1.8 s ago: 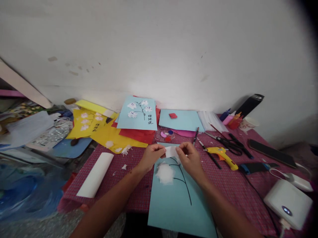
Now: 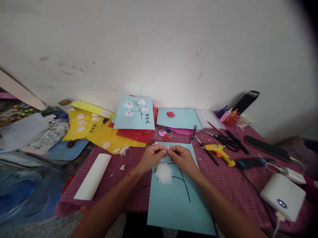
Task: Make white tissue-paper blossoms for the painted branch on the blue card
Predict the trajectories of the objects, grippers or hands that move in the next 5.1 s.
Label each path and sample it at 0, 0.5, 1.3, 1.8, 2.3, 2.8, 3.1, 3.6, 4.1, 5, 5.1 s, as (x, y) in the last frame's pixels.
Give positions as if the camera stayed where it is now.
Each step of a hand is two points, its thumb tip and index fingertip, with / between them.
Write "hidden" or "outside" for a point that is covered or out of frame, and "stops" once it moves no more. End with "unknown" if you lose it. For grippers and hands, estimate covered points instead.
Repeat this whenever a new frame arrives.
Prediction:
left hand: (166, 151)/(168, 153) (166, 152)/(167, 153) (167, 152)/(167, 154) (167, 153)/(167, 153) (163, 152)/(165, 152) (162, 151)/(164, 151) (161, 149)/(162, 150) (166, 152)/(165, 151) stops

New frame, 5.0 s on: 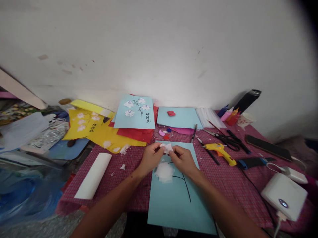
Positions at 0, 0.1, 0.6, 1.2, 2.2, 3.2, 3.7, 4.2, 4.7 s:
right hand: (170, 151)/(169, 156) (171, 151)/(170, 156) (173, 150)/(173, 154) (177, 144)/(177, 149) (172, 147)/(173, 143) (172, 147)/(172, 155) (174, 151)/(175, 147) (171, 150)/(172, 156) (171, 149)/(171, 155)

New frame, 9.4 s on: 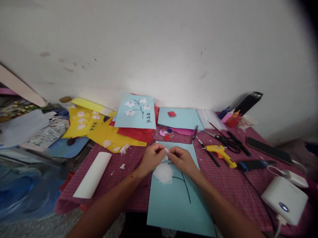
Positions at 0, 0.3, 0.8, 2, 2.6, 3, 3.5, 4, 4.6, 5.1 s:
left hand: (165, 150)/(166, 152) (166, 152)/(169, 153) (166, 152)/(167, 154) (167, 152)/(170, 152) (168, 152)/(170, 149) (166, 149)/(167, 151) (164, 145)/(165, 147) (161, 143)/(163, 145) (166, 149)/(168, 150) (169, 155)/(172, 147)

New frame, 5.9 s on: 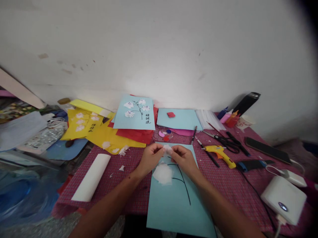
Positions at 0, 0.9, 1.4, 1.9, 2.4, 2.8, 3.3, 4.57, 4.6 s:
thin white tissue piece: (167, 149) (168, 151) (167, 151) (157, 145) (167, 158) hidden hidden hidden hidden
small white tissue square: (155, 145) (155, 145) (155, 145) (155, 145) (155, 145) (159, 148) (159, 147) (168, 148) (168, 148)
left hand: (165, 149)/(166, 150) (168, 152)/(168, 152) (164, 148)/(164, 150) (156, 141)/(157, 143) (166, 162)/(166, 164) (157, 157)/(161, 155) (158, 150)/(159, 152) (167, 149)/(168, 155) (167, 149)/(167, 155)
right hand: (170, 151)/(170, 154) (172, 150)/(169, 152) (173, 148)/(171, 151) (168, 163)/(165, 163) (177, 148)/(178, 155) (176, 149)/(177, 156) (174, 150)/(176, 157) (172, 149)/(173, 157) (172, 149)/(173, 157)

